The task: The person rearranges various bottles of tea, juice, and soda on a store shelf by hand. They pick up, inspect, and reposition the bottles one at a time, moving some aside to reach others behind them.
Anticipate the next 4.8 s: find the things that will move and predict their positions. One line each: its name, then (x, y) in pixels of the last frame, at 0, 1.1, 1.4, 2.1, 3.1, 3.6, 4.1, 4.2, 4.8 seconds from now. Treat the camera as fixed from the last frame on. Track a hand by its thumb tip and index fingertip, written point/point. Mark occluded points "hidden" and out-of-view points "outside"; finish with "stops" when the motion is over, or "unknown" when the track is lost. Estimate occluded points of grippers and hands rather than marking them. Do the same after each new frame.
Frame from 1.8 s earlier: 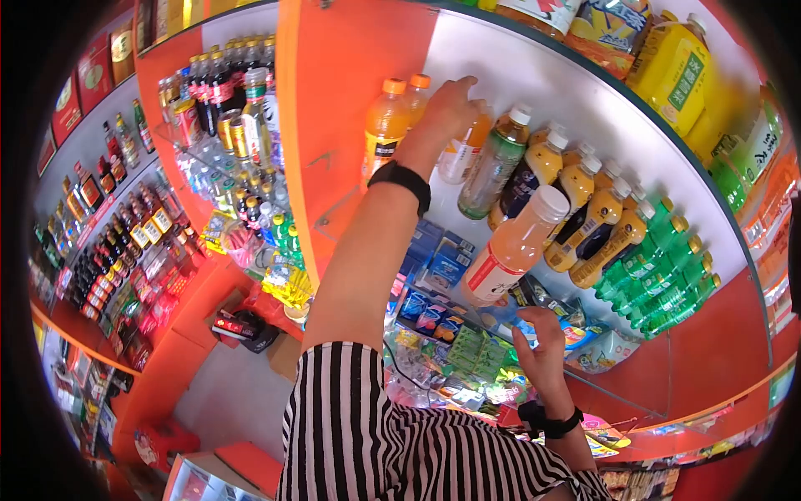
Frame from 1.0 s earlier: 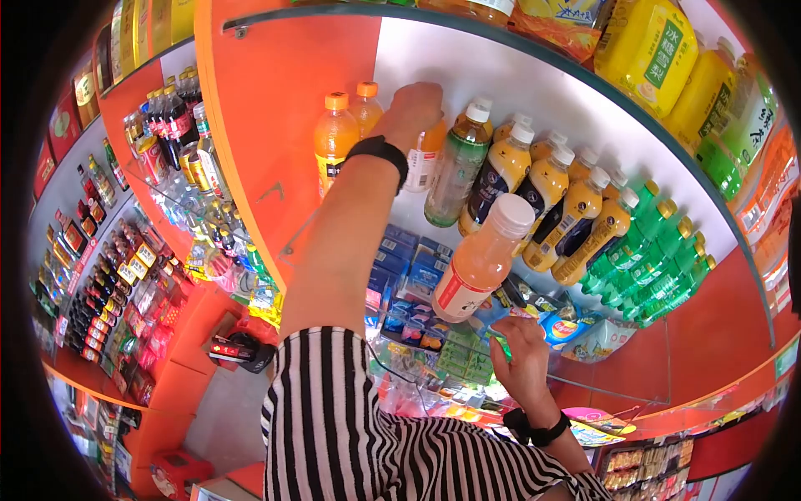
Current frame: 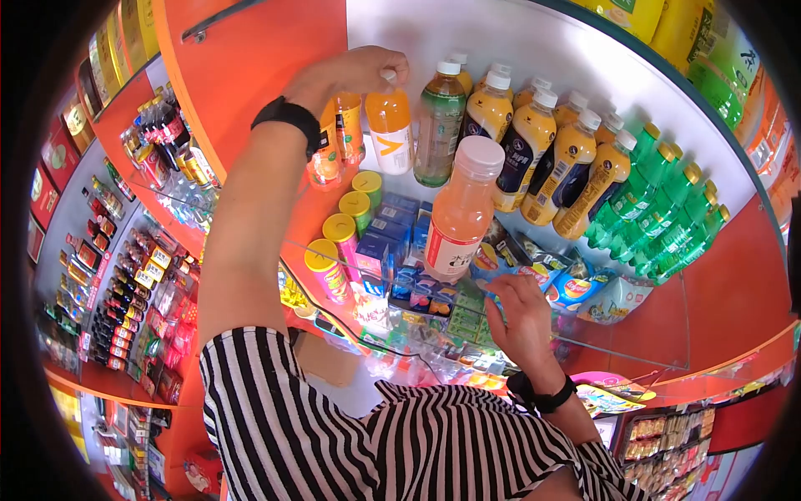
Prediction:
orange drink bottle with white V label: (389, 125) (388, 125) (392, 116) (388, 123) (396, 104) stops
orange juice bottle with orange cap: (324, 148) (324, 148) (324, 148) (324, 148) (324, 148) (313, 124) (320, 123) stops
left hand: (390, 93)/(397, 83) (384, 95)/(397, 86) (389, 86)/(404, 74) (405, 80)/(418, 62) (378, 209)/(373, 183) (333, 166)/(298, 149) (345, 155)/(310, 153) (346, 159)/(310, 155) (346, 172)/(315, 161)

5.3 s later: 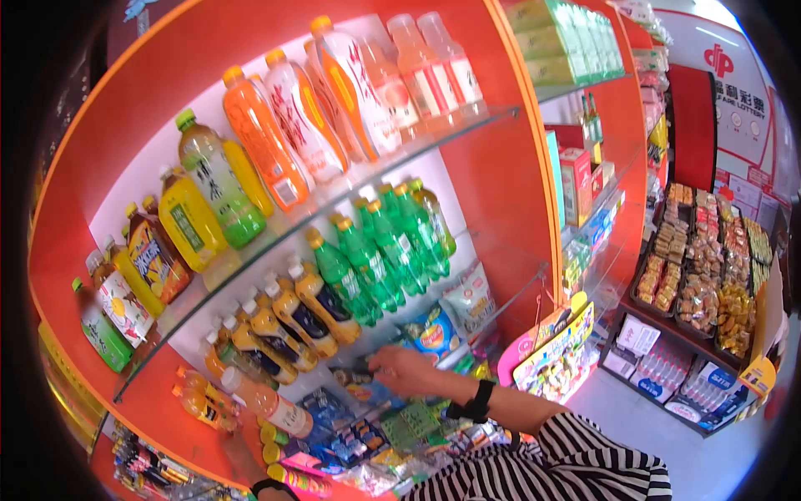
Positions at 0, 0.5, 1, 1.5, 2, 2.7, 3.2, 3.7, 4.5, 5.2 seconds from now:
pink C100 juice bottle: (268, 403) (268, 403) (268, 403) (268, 403) (259, 395) (330, 356) (339, 351) stops
left hand: (235, 425)/(223, 424) (246, 437)/(234, 437) (207, 342)/(185, 327) (197, 416)/(180, 415) (291, 402)/(255, 403) (351, 383)/(317, 367) (179, 396)/(162, 394) (179, 363)/(169, 357) (188, 375)/(175, 367) (181, 377)/(169, 366)
right hand: (378, 378)/(374, 370) (401, 371)/(397, 361) (415, 389)/(396, 368) (412, 385)/(389, 365) (412, 387)/(388, 366) (343, 401)/(335, 365) (344, 395)/(341, 362) (348, 394)/(343, 358) (342, 394)/(343, 354) (339, 393)/(341, 354)

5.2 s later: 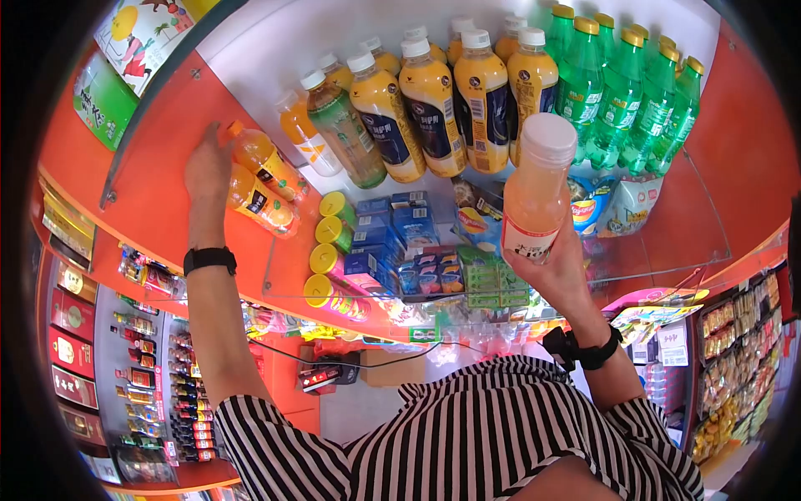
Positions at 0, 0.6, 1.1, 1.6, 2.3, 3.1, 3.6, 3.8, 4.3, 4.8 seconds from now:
orange juice bottle with orange cap: (260, 200) (259, 196) (259, 195) (249, 187) stops
green-label tea bottle with white cap: (343, 132) (343, 132) (343, 132) (343, 132) (343, 132) (343, 132) (343, 132) (347, 132) (330, 137) (294, 180)
left hand: (231, 140)/(216, 125) (237, 130)/(223, 119) (249, 125)/(236, 121) (252, 119)/(245, 111) (283, 93)/(280, 82) (295, 101)/(294, 83) (289, 78)/(279, 67) (310, 73)/(301, 67) (294, 89)/(286, 76) (247, 141)/(243, 123)

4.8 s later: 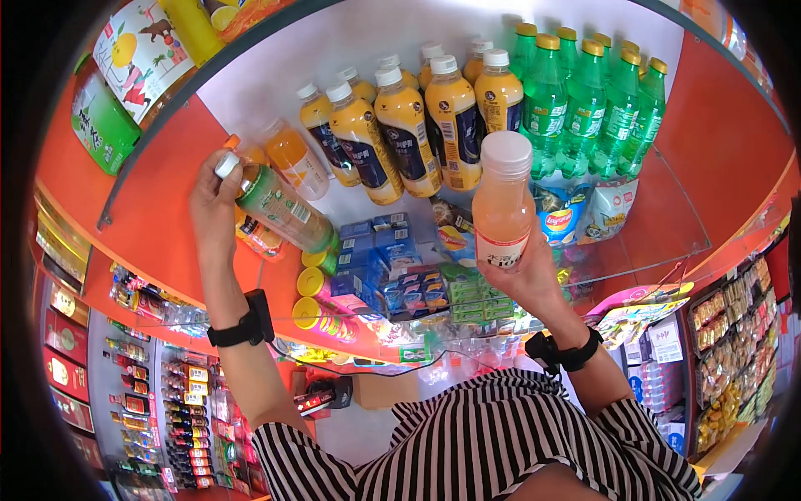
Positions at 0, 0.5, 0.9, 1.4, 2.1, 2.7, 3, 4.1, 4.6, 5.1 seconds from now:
pink C100 juice bottle: (504, 203) (504, 204) (507, 204) (505, 204) (508, 202) (508, 204) (507, 204) (502, 202) (492, 203) (482, 201)
green-label tea bottle with white cap: (280, 205) (243, 246) (241, 246) (242, 247) (237, 252) (232, 253) stops
left hand: (236, 169)/(231, 152) (200, 210)/(195, 197) (204, 201)/(193, 203) (206, 203)/(198, 200) (197, 207)/(192, 201) (197, 208)/(186, 204) (188, 189)/(167, 177) (282, 132)/(270, 118) (281, 132)/(272, 116) (363, 197)/(333, 157)

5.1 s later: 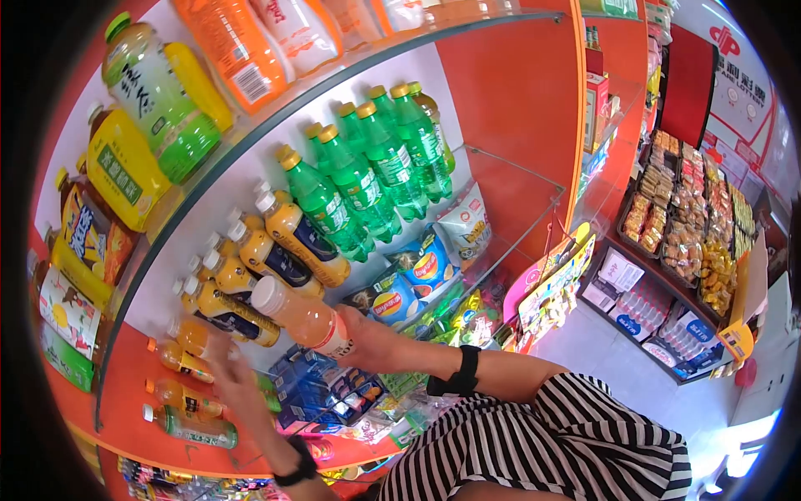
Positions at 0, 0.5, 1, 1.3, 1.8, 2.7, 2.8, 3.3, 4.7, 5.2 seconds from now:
pink C100 juice bottle: (304, 318) (307, 313) (315, 301) (316, 297) (316, 304) stops
green tea bottle with lime cap: hidden hidden (432, 105) (432, 105) (439, 127) (465, 213) (457, 222) (365, 321) (227, 380) (210, 393)
left hand: (237, 355)/(208, 336) (360, 338)/(331, 321) (365, 328)/(322, 314) (368, 328)/(322, 315) (366, 332)/(327, 319) (361, 337)/(313, 329) (356, 345)/(311, 336) (387, 370)/(354, 350) (271, 401)/(243, 397) (253, 410)/(223, 410)
right hand: (338, 362)/(331, 314) (436, 218)/(430, 189) (444, 150)/(446, 131) (438, 156)/(435, 139) (444, 160)/(443, 144) (473, 256)/(464, 228) (468, 268)/(457, 238) (393, 362)/(375, 327) (277, 403)/(257, 377) (266, 413)/(239, 388)

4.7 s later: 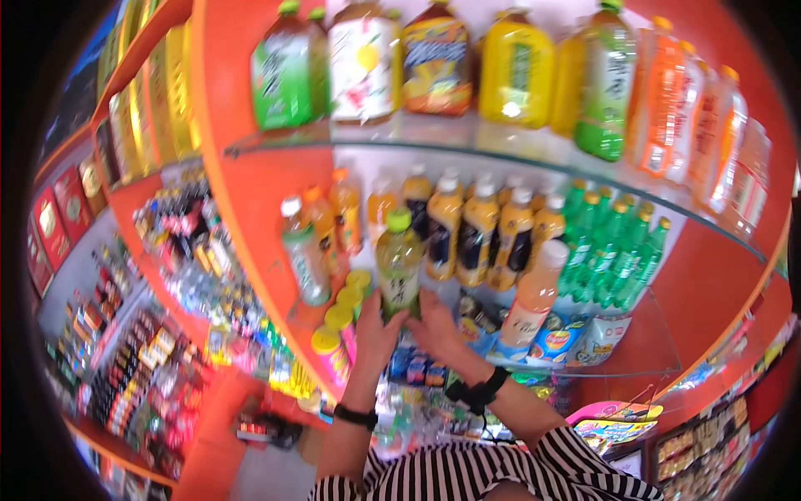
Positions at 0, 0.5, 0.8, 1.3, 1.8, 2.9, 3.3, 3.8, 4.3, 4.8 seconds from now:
green tea bottle with lime cap: (399, 267) (367, 257) (351, 255) (350, 254) (369, 257) stops
green tea bottle with lime cap: (605, 80) (605, 80) (605, 80) (605, 80) (605, 80) (599, 71) (607, 74) (323, 215) (384, 284) (407, 261)
left hand: (403, 313)/(382, 288) (378, 303)/(351, 277) (366, 298)/(338, 274) (368, 297)/(344, 275) (567, 182)/(566, 130) (616, 111)/(575, 78) (632, 104)/(609, 75) (377, 265)/(321, 208) (408, 322)/(372, 286) (416, 303)/(389, 268)
right hand: (407, 319)/(415, 288) (386, 316)/(387, 279) (375, 318)/(377, 279) (403, 346)/(399, 313) (468, 355)/(463, 331) (526, 364)/(524, 350) (526, 365)/(524, 352) (505, 372)/(502, 359) (425, 347)/(425, 307) (407, 316)/(415, 283)

